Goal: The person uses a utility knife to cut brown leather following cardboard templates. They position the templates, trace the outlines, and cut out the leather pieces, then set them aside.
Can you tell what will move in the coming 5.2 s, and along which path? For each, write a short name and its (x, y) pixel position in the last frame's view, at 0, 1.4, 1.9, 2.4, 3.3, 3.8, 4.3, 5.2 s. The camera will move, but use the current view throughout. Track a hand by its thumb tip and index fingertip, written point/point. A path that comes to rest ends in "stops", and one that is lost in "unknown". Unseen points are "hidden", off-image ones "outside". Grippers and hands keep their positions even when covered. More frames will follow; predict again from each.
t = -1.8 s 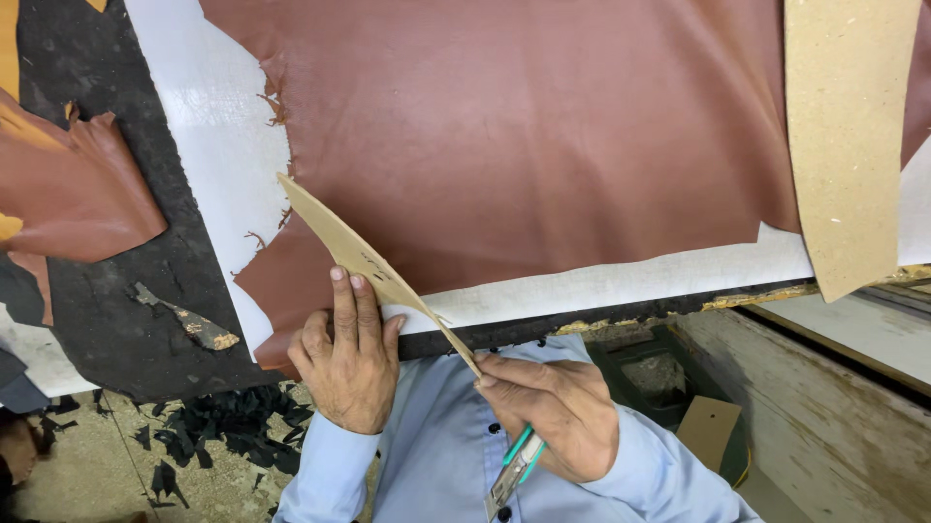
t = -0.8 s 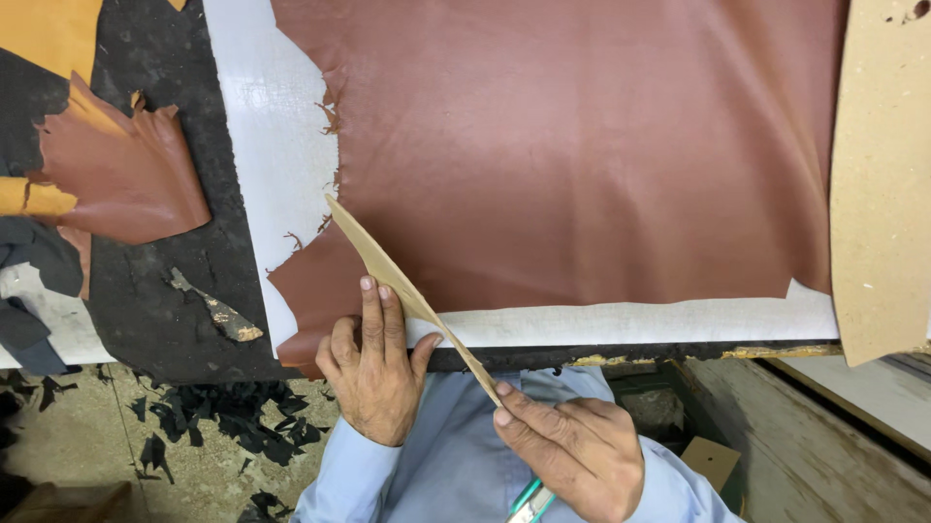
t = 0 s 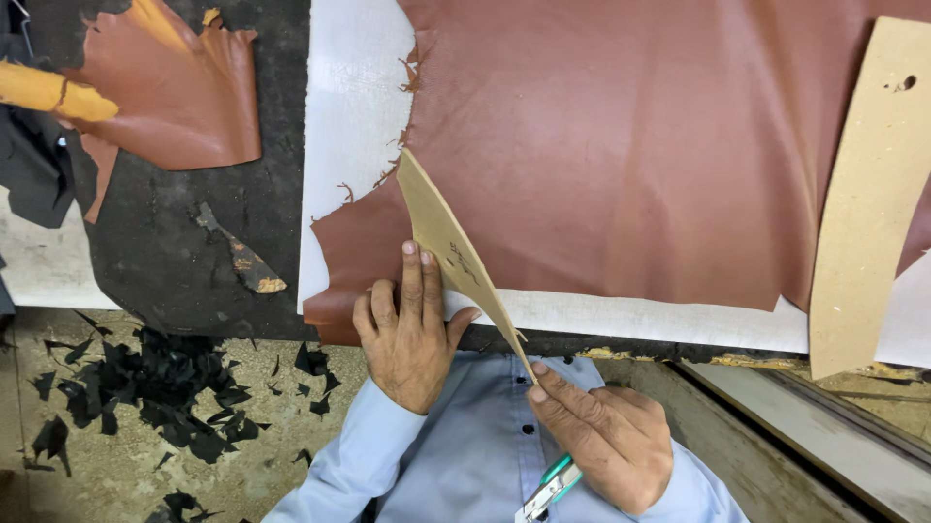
teal utility knife: (550, 488) (613, 280) (623, 275) (613, 277) (578, 287) (574, 281) (560, 273) (578, 301)
triangular cardboard template: (455, 254) (491, 213) (554, 220) (492, 211) (460, 215) (460, 209) (459, 209) (447, 232)
left hand: (472, 304)/(422, 256) (446, 280)/(425, 243) (510, 329)/(507, 303) (445, 279)/(430, 245) (405, 287)/(408, 240) (404, 280)/(406, 233) (419, 272)/(403, 227) (414, 292)/(387, 250)
right hand: (539, 402)/(545, 385) (587, 288)/(593, 252) (593, 281)/(604, 251) (584, 283)/(593, 248) (560, 288)/(565, 252) (555, 285)/(561, 250) (545, 286)/(568, 246) (550, 298)/(561, 275)

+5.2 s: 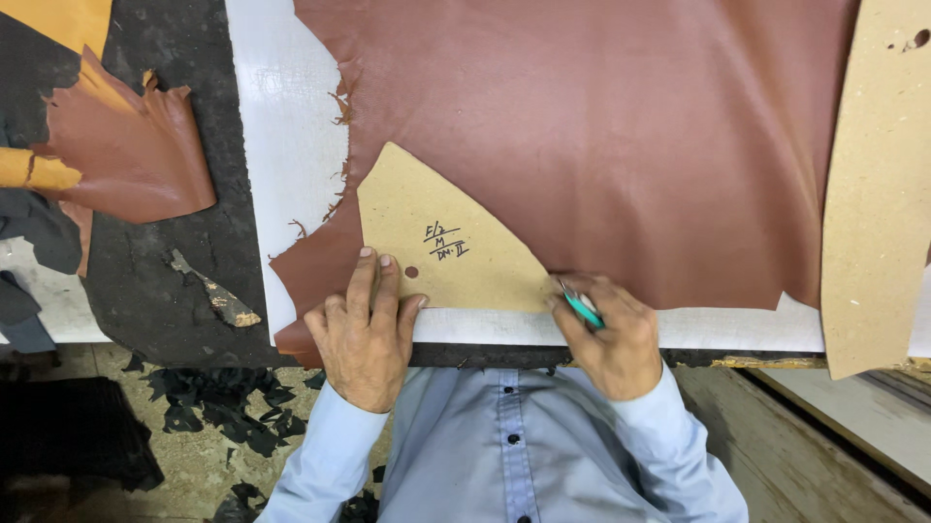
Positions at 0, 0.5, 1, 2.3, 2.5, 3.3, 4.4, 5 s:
teal utility knife: (579, 304) (457, 107) (564, 188) (690, 358) (785, 357) (778, 295) (845, 292) (863, 284)
triangular cardboard template: (438, 241) (460, 223) (460, 223) (603, 341) (702, 297) (753, 230) (860, 211) (865, 198)
left hand: (419, 299)/(387, 261) (484, 274)/(438, 180) (494, 270)/(448, 175) (539, 351)/(542, 322) (527, 371)/(521, 343) (494, 350)/(451, 354) (518, 376)/(506, 349) outside
right hand: (550, 300)/(559, 277) (446, 122)/(483, 104) (549, 201)/(588, 188) (643, 365)/(649, 343) (734, 348)/(736, 336) (742, 286)/(763, 265) (794, 274)/(817, 264) (803, 262)/(819, 253)

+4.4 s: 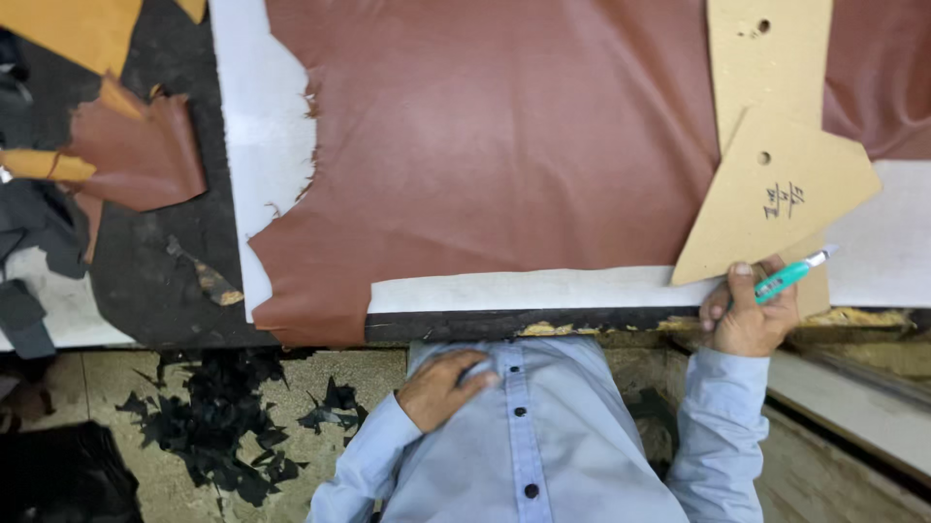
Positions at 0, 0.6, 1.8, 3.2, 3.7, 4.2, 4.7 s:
teal utility knife: (788, 276) (803, 268) (737, 131) hidden (621, 251) (533, 262) (523, 273)
triangular cardboard template: (777, 196) (777, 187) (723, 41) hidden (656, 59) stops
rectangular cardboard template with a curved end: hidden hidden hidden hidden (482, 233) (412, 243) (403, 243)
left hand: (497, 379)/(488, 358) outside (537, 261)/(512, 205) (370, 296)/(299, 252) (318, 274)/(312, 245) (338, 286)/(332, 230) (329, 292)/(321, 239)
right hand: (741, 263)/(761, 254) (747, 252)/(763, 245) (693, 141)/(713, 112) unknown

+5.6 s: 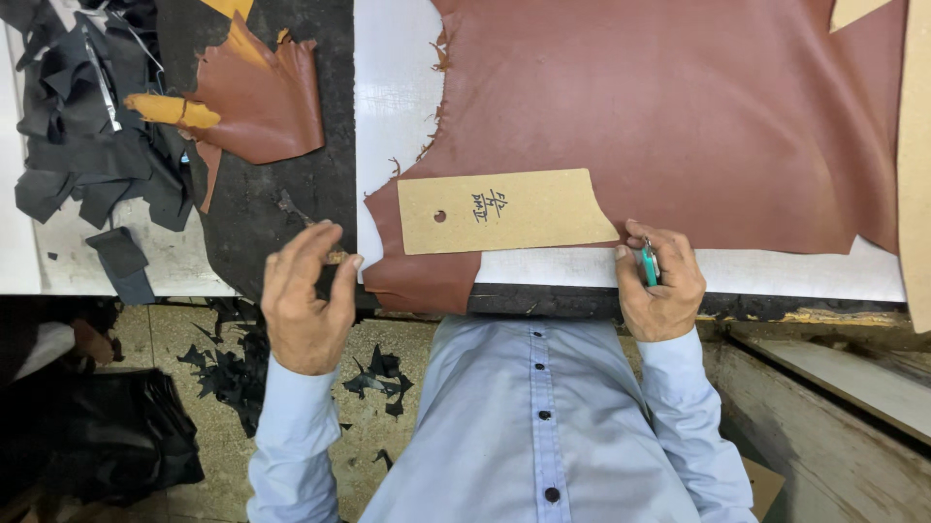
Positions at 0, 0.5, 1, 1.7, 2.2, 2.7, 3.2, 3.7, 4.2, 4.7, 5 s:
teal utility knife: (647, 263) (590, 295) (595, 289) (882, 412) (723, 220) (652, 249) outside (695, 290) (714, 288) (648, 254) (601, 266)
rectangular cardboard template with a curved end: (502, 211) (502, 212) (502, 212) (661, 271) (579, 225) (518, 213) (724, 207) (609, 240) (601, 249) (521, 205) (501, 217)
left hand: (354, 259)/(335, 226) (413, 270)/(399, 243) (413, 258)/(398, 227) (728, 441)/(742, 453) (480, 290)/(478, 275) (418, 262)/(412, 245) (438, 267)/(431, 246) (513, 273)/(491, 235) (513, 283)/(480, 233) (434, 250)/(405, 204) (414, 264)/(388, 224)
right hand: (624, 248)/(633, 224) (591, 286)/(593, 258) (602, 285)/(604, 252) (782, 386)/(773, 314) (679, 228)/(680, 219) (634, 238)/(641, 211) (749, 268)/(795, 273) (652, 273)/(686, 244) (664, 279)/(709, 252) (624, 245)/(647, 214) (609, 268)/(611, 241)

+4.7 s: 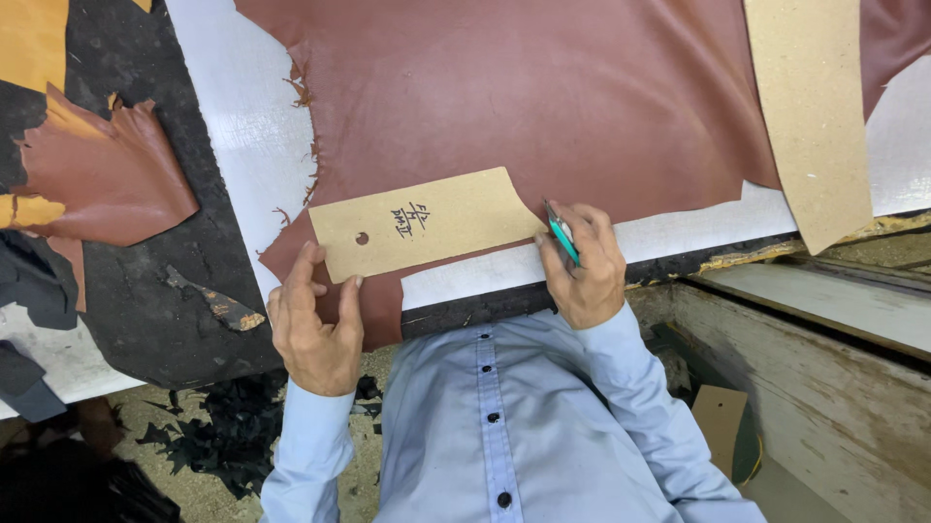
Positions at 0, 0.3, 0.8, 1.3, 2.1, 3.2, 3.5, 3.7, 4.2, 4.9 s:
teal utility knife: (561, 237) (522, 257) (515, 263) (529, 256) (543, 215) (525, 210) (570, 246) (593, 270) (556, 260) (414, 189)
rectangular cardboard template with a curved end: (419, 222) (410, 233) (414, 228) (412, 232) stops
left hand: (353, 281)/(305, 243) (336, 300)/(293, 268) (323, 299)/(275, 269) (329, 299)/(284, 269) (506, 319)/(468, 240) (516, 341)/(493, 233) (517, 339)/(492, 231) (516, 335)/(494, 228) (514, 332)/(500, 227) (528, 343)/(492, 245)
right hand: (538, 232)/(551, 198) (531, 256)/(525, 231) (522, 260)/(517, 233) (527, 252)/(524, 228) (560, 231)/(555, 209) (543, 242)/(532, 204) (597, 272)/(576, 238) (588, 276)/(591, 249) (547, 293)/(557, 265) (382, 217)/(349, 196)

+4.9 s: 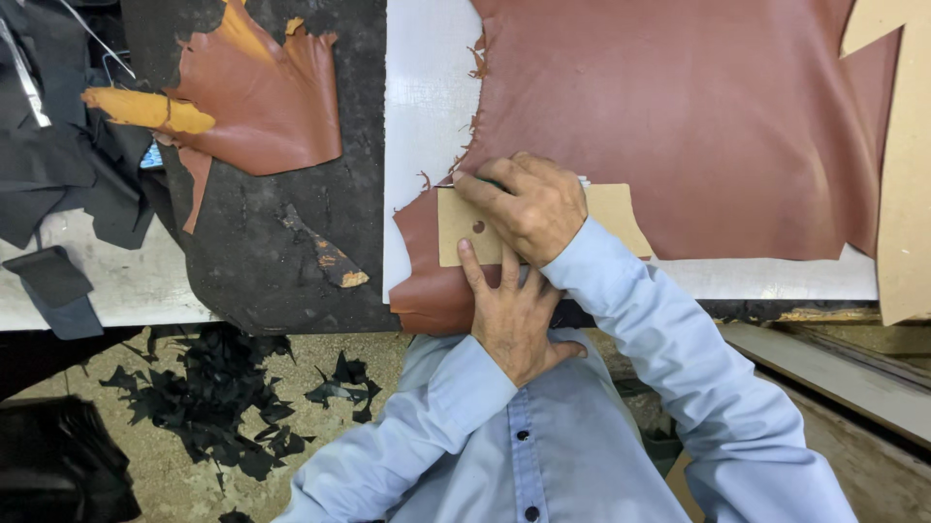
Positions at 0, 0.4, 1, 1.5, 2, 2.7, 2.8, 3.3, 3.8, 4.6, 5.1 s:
teal utility knife: (524, 183) (651, 205) (686, 237) hidden hidden (560, 281) (555, 280) (732, 272) (688, 307) (666, 343) (687, 321)
rectangular cardboard template with a curved end: (541, 224) (541, 224) (541, 224) (541, 224) (541, 224) (541, 224) (541, 224) (541, 224) (541, 224) (592, 308) (613, 230)
rectangular brown leather piece: hidden hidden hidden hidden hidden hidden hidden hidden hidden (524, 226) (440, 208)
left hand: (579, 357)/(567, 255) (558, 359)/(548, 261) (514, 297)/(524, 232) (526, 193)/(592, 196) (533, 213)/(612, 200) (532, 219)/(599, 207) (492, 245)/(586, 209) (461, 232)/(537, 216) (468, 235)/(514, 188) (448, 237)/(419, 225) (340, 204)/(366, 194)
right hand: (482, 204)/(460, 176) (572, 223)/(556, 182) (654, 229)/(664, 215) (449, 234)/(460, 218) (454, 280)/(463, 254) (483, 300)/(470, 265) (476, 302)/(463, 267) (644, 275)/(635, 253) (658, 284)/(689, 257) (635, 326)/(642, 306) (679, 271)/(676, 255)

